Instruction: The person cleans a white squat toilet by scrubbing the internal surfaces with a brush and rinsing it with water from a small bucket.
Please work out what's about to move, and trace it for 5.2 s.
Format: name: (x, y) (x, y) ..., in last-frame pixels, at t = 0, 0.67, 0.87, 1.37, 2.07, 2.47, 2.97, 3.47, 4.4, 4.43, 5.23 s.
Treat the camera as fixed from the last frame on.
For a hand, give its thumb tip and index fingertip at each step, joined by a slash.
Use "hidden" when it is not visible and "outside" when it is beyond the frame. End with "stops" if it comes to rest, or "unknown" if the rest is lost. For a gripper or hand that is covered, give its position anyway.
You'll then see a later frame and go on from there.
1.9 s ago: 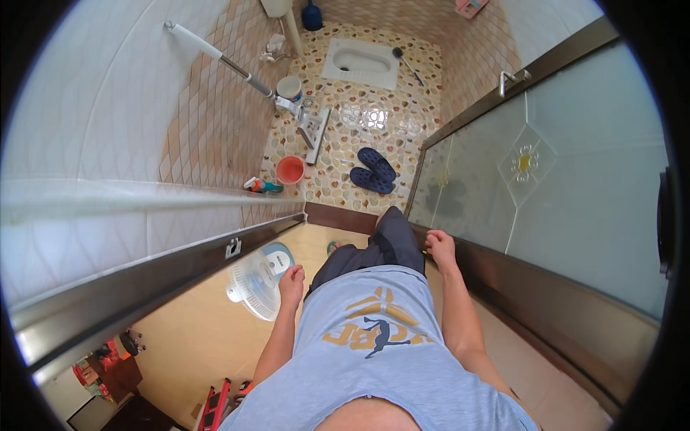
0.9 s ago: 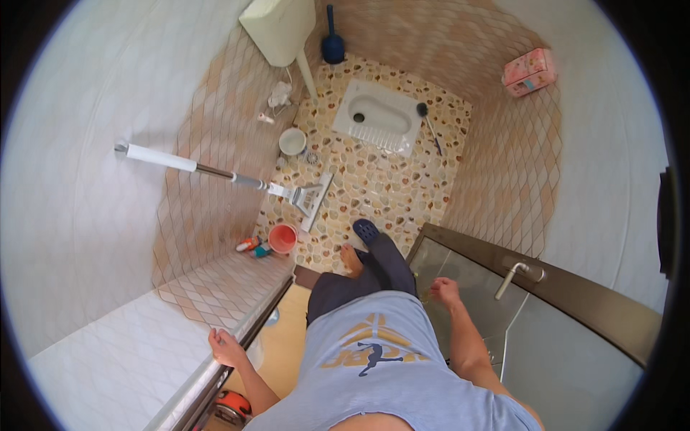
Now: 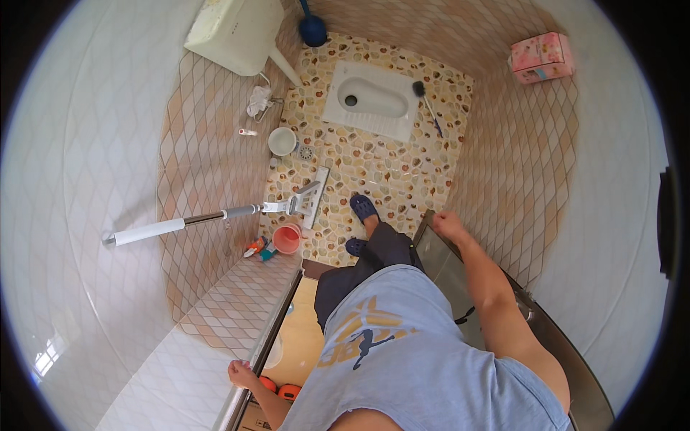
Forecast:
toilet brush with white and blue handle: (429, 108) (429, 108) (429, 108) (429, 108) (434, 111) (417, 129) (399, 143) (400, 132) (393, 138) (391, 142) (389, 135)
left hand: (235, 361)/(236, 360) (298, 263)/(299, 262) (323, 204)/(325, 201) (382, 155)/(383, 154) (384, 116)/(382, 111) (391, 109)/(391, 106) (380, 110)/(381, 107) (374, 104)/(372, 102) (372, 105)/(370, 103) stops
right hand: (434, 217)/(431, 219) (426, 217)/(424, 213) (439, 231)/(438, 226) (447, 165)/(446, 162) (436, 133)/(440, 132) (424, 150)/(426, 146) (406, 164)/(410, 154) (396, 170)/(401, 163) (392, 169)/(399, 159) (393, 168)/(399, 158) (390, 161)/(395, 152)

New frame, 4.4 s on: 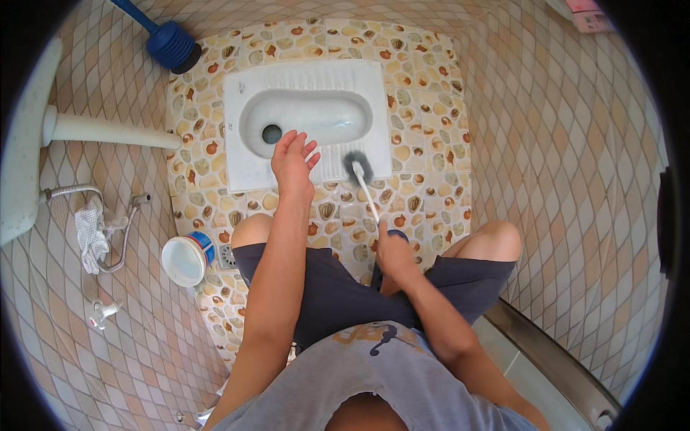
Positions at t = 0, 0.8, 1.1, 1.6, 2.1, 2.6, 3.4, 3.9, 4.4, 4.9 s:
toilet brush with white and blue handle: (369, 197) (359, 183) (359, 181) (355, 179) (352, 201) (354, 174) (345, 191) (342, 201) (333, 176) (326, 187)
left hand: (303, 136)/(298, 131) (294, 139)/(289, 133) (296, 139)/(291, 132) (289, 139)/(285, 132) (288, 139)/(283, 134) (294, 139)/(287, 132) (281, 142)/(275, 136) (277, 146)/(270, 140) (256, 146)/(254, 138) (256, 149)/(252, 141)
right hand: (385, 242)/(389, 216) (376, 230)/(379, 209) (375, 226)/(379, 203) (372, 231)/(375, 206) (366, 241)/(369, 217) (370, 228)/(372, 204) (362, 237)/(365, 215) (360, 239)/(361, 216) (354, 228)/(352, 204) (350, 236)/(350, 216)

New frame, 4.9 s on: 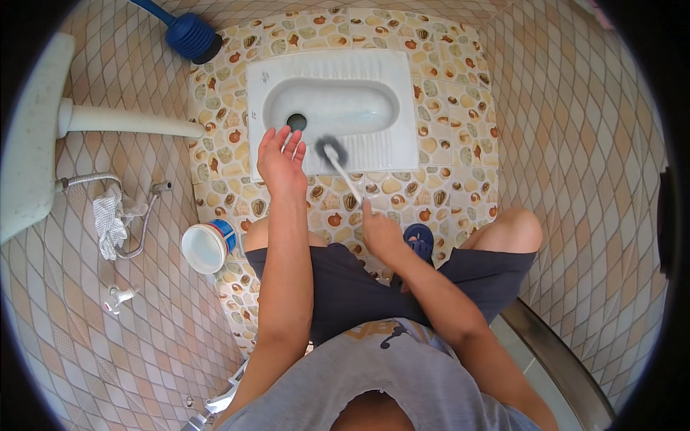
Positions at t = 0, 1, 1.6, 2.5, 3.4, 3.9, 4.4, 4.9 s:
toilet brush with white and blue handle: (348, 180) (334, 178) (319, 182) (311, 175) (302, 186) (326, 178) (385, 172) (356, 175)
left hand: (276, 141)/(273, 133) (248, 143)/(250, 138) (242, 145)/(244, 139) (240, 150)/(250, 139) (330, 190)/(338, 192) (353, 189)/(360, 193) (393, 193)/(398, 195) (383, 205)/(382, 204)
right hand: (371, 230)/(372, 209) (361, 226)/(360, 205) (349, 221)/(347, 201) (344, 210)/(340, 194) (343, 210)/(342, 205) (356, 215)/(358, 211) (392, 221)/(396, 214) (376, 221)/(377, 206)

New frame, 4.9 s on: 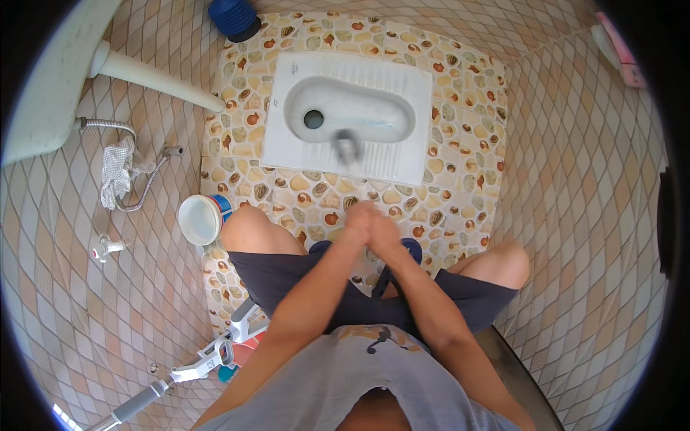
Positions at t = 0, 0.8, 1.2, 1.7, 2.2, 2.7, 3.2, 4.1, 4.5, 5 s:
toilet brush with white and blue handle: (355, 178) (351, 176) (351, 178) (332, 173) (336, 177) (369, 180) (335, 177) (403, 180) (416, 164) (415, 116)
left hand: (376, 211)/(375, 211) (377, 203)/(380, 208) (371, 215)/(367, 217) (354, 194)/(363, 198) (373, 210)/(372, 215) (381, 209)/(384, 210) (365, 202)/(367, 205) (407, 211)/(406, 217) (421, 197)/(419, 204) (435, 146)/(428, 144)
right hand: (366, 226)/(370, 211) (372, 228)/(375, 220) (364, 227)/(370, 214) (355, 220)/(358, 201) (360, 230)/(364, 222) (370, 229)/(372, 219) (359, 225)/(364, 214) (399, 229)/(409, 214) (406, 213)/(415, 201) (410, 154)/(420, 146)

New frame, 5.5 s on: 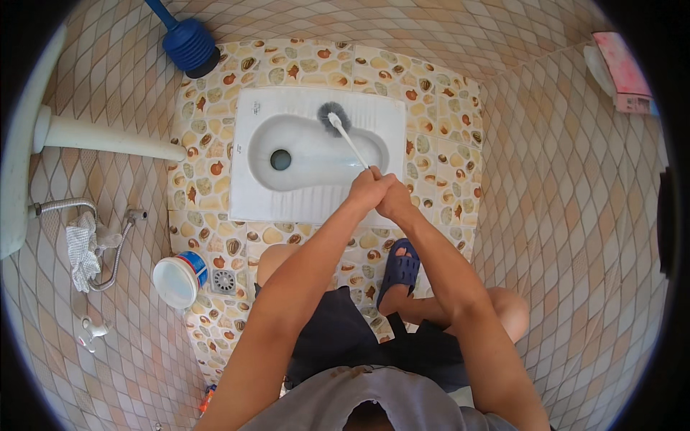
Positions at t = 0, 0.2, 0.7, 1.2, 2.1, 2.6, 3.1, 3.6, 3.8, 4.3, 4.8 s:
toilet brush with white and blue handle: (355, 149) (383, 142) (339, 142) (374, 156) (336, 142) (324, 139) (301, 128) (323, 118) (325, 112) (292, 114) (326, 116)
left hand: (395, 178)/(384, 177) (391, 175)/(378, 172) (379, 180)/(360, 167) (372, 183)/(354, 169) (374, 184)/(356, 168) (365, 175)/(344, 156) (357, 174)/(336, 155) unknown
right hand: (376, 188)/(382, 174) (383, 181)/(387, 164) (367, 183)/(364, 165) (383, 194)/(383, 178) (351, 186)/(354, 168) (350, 185)/(348, 165) (339, 160)/(331, 142) (354, 140)/(345, 124) (359, 137)/(351, 123) (343, 142)/(333, 129) (371, 156)/(364, 141)

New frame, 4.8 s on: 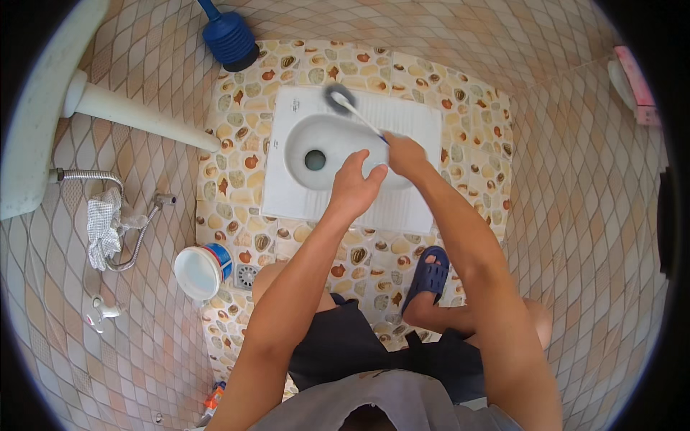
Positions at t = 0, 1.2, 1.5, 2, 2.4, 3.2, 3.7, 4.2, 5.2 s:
toilet brush with white and blue handle: (367, 123) (419, 157) (433, 147) (429, 160) (388, 144) (384, 143) (381, 145) (382, 160) (357, 144)
left hand: (382, 171)/(363, 157) (400, 185)/(384, 169) (410, 187)/(394, 169) (404, 188)/(390, 171) (413, 194)/(399, 176) (403, 196)/(388, 177) (401, 195)/(389, 179) (400, 198)/(385, 182) (392, 188)/(380, 177)
right hand: (409, 165)/(402, 150) (424, 205)/(426, 192) (433, 194)/(436, 181) (436, 198)/(439, 185) (400, 188)/(403, 173) (390, 192)/(395, 173) (378, 198)/(387, 177) (389, 204)/(399, 182) (365, 190)/(372, 166)

